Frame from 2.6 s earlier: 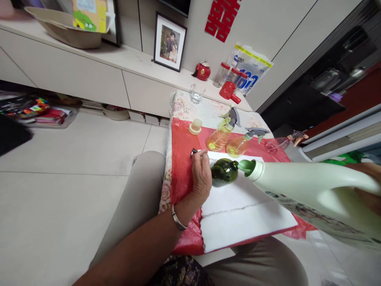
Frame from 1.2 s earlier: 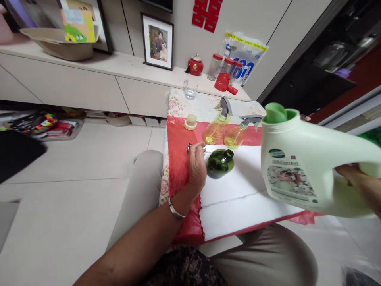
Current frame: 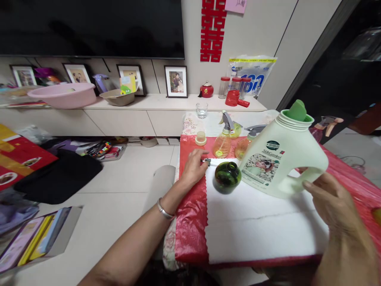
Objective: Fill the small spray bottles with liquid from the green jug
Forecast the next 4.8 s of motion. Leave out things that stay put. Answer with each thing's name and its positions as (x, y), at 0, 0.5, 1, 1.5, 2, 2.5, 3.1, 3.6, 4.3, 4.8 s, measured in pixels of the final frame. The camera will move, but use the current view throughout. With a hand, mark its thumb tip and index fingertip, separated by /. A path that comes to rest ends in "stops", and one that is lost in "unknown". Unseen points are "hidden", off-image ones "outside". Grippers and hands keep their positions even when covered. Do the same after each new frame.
black pump head with white tube: (207, 161) (202, 157) (195, 141) (219, 145) (223, 152) (228, 159) (227, 155) stops
left hand: (206, 161)/(210, 153) (204, 162)/(205, 155) (200, 145)/(204, 140) (229, 143)/(229, 149) (242, 162)/(236, 175) (232, 160)/(255, 156) (233, 171)/(230, 159) stops
right hand: (301, 183)/(301, 165) (333, 187)/(333, 171) (347, 189)/(344, 173) (360, 195)/(355, 175) outside/(377, 177) (274, 185)/(267, 170) (245, 176)/(238, 162) (243, 177)/(235, 164) (241, 179)/(235, 164) (240, 179)/(233, 164)

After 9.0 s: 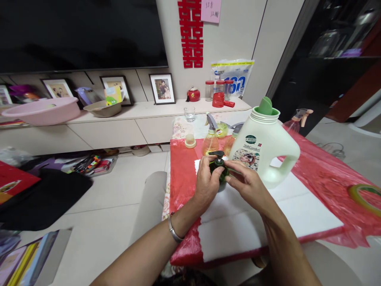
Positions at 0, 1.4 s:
left hand: (220, 167)/(218, 159) (223, 187)/(210, 164)
right hand: (226, 175)/(221, 162) (219, 181)/(218, 161)

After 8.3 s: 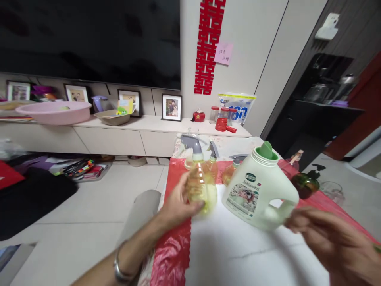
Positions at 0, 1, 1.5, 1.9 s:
yellow spray bottle with grey trigger: (201, 184) (213, 226) (209, 211) (208, 206)
left hand: (205, 198)/(199, 169) (195, 192)/(204, 177) (202, 188)/(200, 177) (199, 181)/(193, 178)
right hand: (298, 236)/(279, 207) (235, 237)/(203, 207) (213, 233)/(215, 193) (209, 223)/(217, 190)

